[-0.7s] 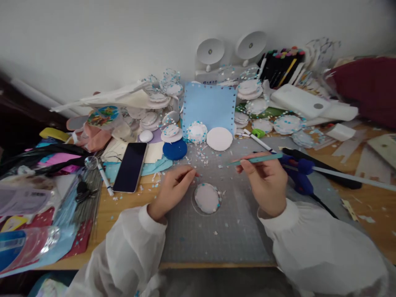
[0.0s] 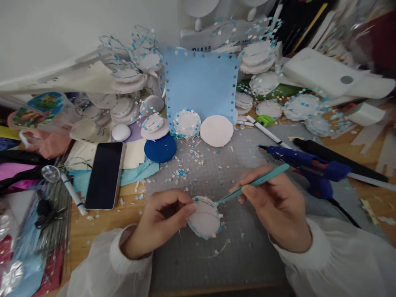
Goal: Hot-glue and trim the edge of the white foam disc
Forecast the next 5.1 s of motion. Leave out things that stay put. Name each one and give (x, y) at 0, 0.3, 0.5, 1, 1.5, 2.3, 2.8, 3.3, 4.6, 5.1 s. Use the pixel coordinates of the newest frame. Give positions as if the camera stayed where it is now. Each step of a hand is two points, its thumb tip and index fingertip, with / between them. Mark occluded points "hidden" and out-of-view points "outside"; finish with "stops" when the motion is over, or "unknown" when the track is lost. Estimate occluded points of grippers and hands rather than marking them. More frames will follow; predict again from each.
white foam disc with wire and blue flecks: (204, 218) (206, 220) (208, 222) (207, 220) (207, 216) (206, 217) (207, 218) (206, 219) (216, 221) (216, 221)
teal tweezers: (254, 184) (255, 186) (255, 188) (254, 191) (249, 188) (243, 186) (243, 185) (245, 183) (239, 179) (238, 177)
right hand: (243, 186)/(243, 183) (240, 190)/(240, 188) (240, 194)/(239, 191) (237, 195)/(237, 193) (236, 191)/(235, 187) (231, 190)/(229, 187) (232, 188)/(231, 186) (235, 185)/(233, 182) (238, 175)/(240, 174) (237, 174)/(237, 172)

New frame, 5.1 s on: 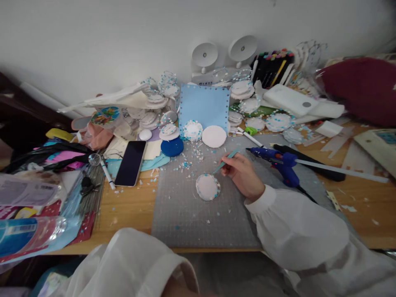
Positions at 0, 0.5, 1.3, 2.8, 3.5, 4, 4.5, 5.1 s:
white foam disc with wire and blue flecks: (207, 186) (207, 186) (194, 194) (198, 186) stops
teal tweezers: (225, 162) (225, 161) (229, 158) (215, 170) (222, 171) (223, 183) (221, 188) (221, 192)
right hand: (223, 158)/(225, 160) (223, 157)/(225, 160) (230, 151)/(232, 155) (207, 170)/(210, 171) (214, 174)/(221, 173) (214, 190)/(218, 187) (212, 194)/(215, 195) (212, 197)/(216, 198)

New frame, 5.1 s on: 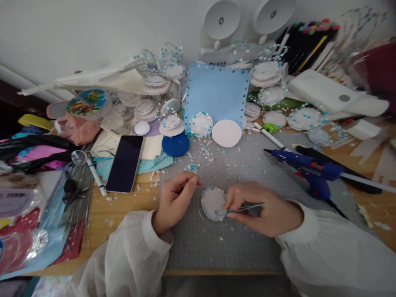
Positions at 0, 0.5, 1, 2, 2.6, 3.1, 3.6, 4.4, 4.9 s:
teal tweezers: (243, 209) (249, 195) (247, 172) (232, 179) (234, 179) (238, 180) (237, 182) (244, 182) (241, 182)
left hand: (195, 177)/(202, 186) (197, 179)/(205, 185) (211, 195)/(214, 207) (204, 190)/(205, 186) (204, 187)/(204, 185) (211, 194)/(211, 183) (208, 191)/(209, 190) (210, 195)/(212, 195) (210, 196)/(215, 195)
right hand: (231, 215)/(238, 218) (235, 201)/(246, 199) (243, 171)/(250, 171) (229, 178)/(236, 179) (233, 176)/(239, 177) (235, 176)/(242, 180) (233, 180)/(240, 182) (238, 184)/(246, 182) (238, 180)/(244, 182)

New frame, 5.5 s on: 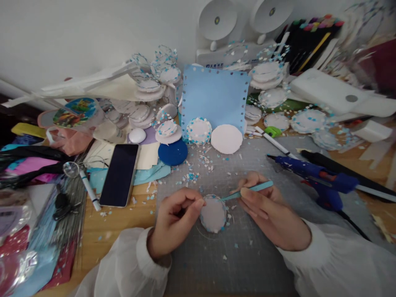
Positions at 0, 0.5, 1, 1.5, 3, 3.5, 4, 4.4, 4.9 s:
white foam disc with wire and blue flecks: (213, 214) (213, 214) (213, 214) (213, 214) (222, 216) stops
teal tweezers: (247, 191) (240, 198) (249, 189) (257, 197) (207, 222) (195, 233) (195, 228) (195, 230) (198, 234)
blue hot glue gun: (316, 173) (316, 173) (316, 173) (316, 173) (316, 173) (316, 173) (348, 174) (318, 149) (265, 181)
left hand: (201, 202)/(205, 208) (210, 212)/(212, 212) (186, 185)/(188, 188) (174, 173)/(171, 175) (214, 224)/(209, 239) (205, 204)/(197, 223) (205, 201)/(198, 219) (207, 204)/(198, 221) (209, 212)/(195, 229)
right hand: (243, 189)/(250, 191) (238, 194)/(246, 197) (248, 185)/(256, 188) (258, 189)/(263, 191) (218, 250)/(214, 262) unknown

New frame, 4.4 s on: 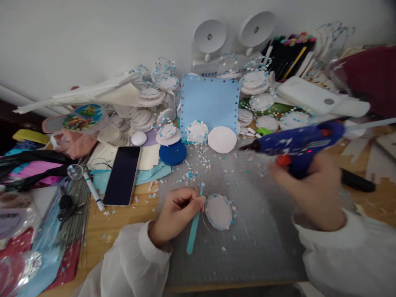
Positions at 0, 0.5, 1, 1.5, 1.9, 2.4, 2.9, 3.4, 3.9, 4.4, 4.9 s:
teal tweezers: (196, 221) (199, 225) (198, 225) (198, 225) (199, 225) (199, 225) (199, 225) (199, 224) (201, 229) (237, 241) (258, 169)
blue hot glue gun: (297, 143) (254, 173) (254, 173) (254, 174) (253, 173) (253, 173) (274, 162) (307, 173) stops
left hand: (206, 197)/(198, 214) (209, 205)/(196, 221) (209, 205)/(195, 222) (209, 205)/(196, 222) (209, 206)/(196, 222) (209, 206)/(196, 222) (211, 204)/(195, 221) (209, 202)/(204, 219) (203, 201)/(202, 218) (203, 198)/(205, 216) (208, 199)/(212, 196)
right hand: (270, 164)/(285, 164) (250, 182)/(261, 192) (249, 183)/(263, 193) (250, 182)/(262, 194) (251, 182)/(262, 193) (250, 181)/(262, 192) (259, 171)/(273, 174) (302, 182)/(307, 176) (246, 240)/(226, 225) (230, 212)/(220, 219) (248, 176)/(254, 168)

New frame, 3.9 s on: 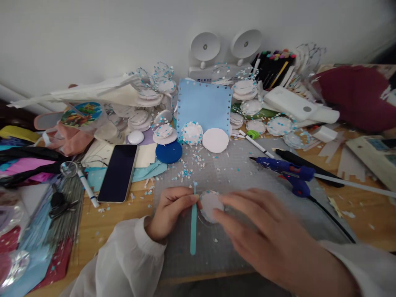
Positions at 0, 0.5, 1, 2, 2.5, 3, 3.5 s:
teal tweezers: (194, 221) (226, 226) (246, 166) (237, 176) stops
left hand: (197, 195)/(195, 212) (196, 191)/(198, 209) (201, 195)/(205, 192) (210, 203)/(211, 202) stops
right hand: (234, 227)/(217, 214) (220, 202)/(211, 208) (237, 172)/(242, 165) (230, 182)/(234, 175) (229, 183)/(232, 177) stops

